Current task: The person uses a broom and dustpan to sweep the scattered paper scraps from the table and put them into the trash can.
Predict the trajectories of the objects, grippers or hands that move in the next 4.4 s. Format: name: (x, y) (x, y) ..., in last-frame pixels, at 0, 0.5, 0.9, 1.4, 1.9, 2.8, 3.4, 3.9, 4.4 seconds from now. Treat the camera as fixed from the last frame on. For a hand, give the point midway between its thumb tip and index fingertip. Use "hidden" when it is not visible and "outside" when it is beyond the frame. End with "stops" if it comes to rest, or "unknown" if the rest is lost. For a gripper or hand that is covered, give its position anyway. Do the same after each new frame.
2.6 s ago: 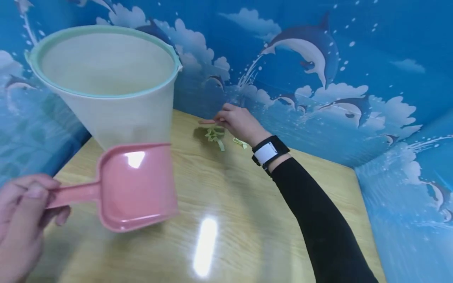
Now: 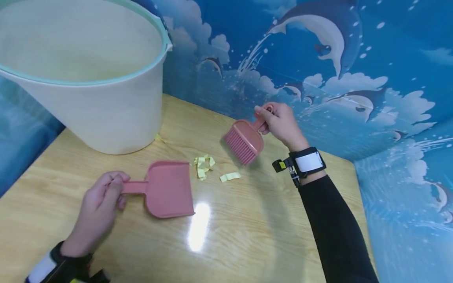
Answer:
pink dustpan: (168, 189) (148, 195) (148, 196) (146, 197) (163, 187) (190, 199) (190, 204) (199, 211) (198, 206)
small pink hand broom: (245, 141) (178, 138) (184, 143) (198, 151) (215, 154) (246, 194) (260, 204) (225, 217) (243, 208)
cluster of yellow paper scraps: (206, 167) (206, 167) (206, 167) (193, 168) (210, 173) (229, 210) (210, 225) (204, 224) (199, 211)
left hand: (121, 179) (98, 188) (99, 190) (98, 190) (119, 178) (150, 187) (150, 191) (155, 200) (151, 196)
right hand: (253, 113) (196, 146) (197, 147) (209, 145) (224, 152) (247, 179) (262, 192) (235, 207) (261, 216)

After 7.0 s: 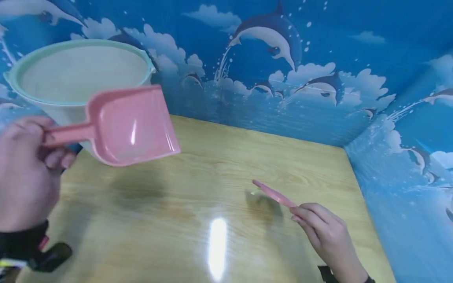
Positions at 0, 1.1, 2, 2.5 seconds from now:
small pink hand broom: (273, 194) (293, 195) (285, 193) (283, 195)
right hand: (292, 216) (304, 216) (299, 217) (294, 223)

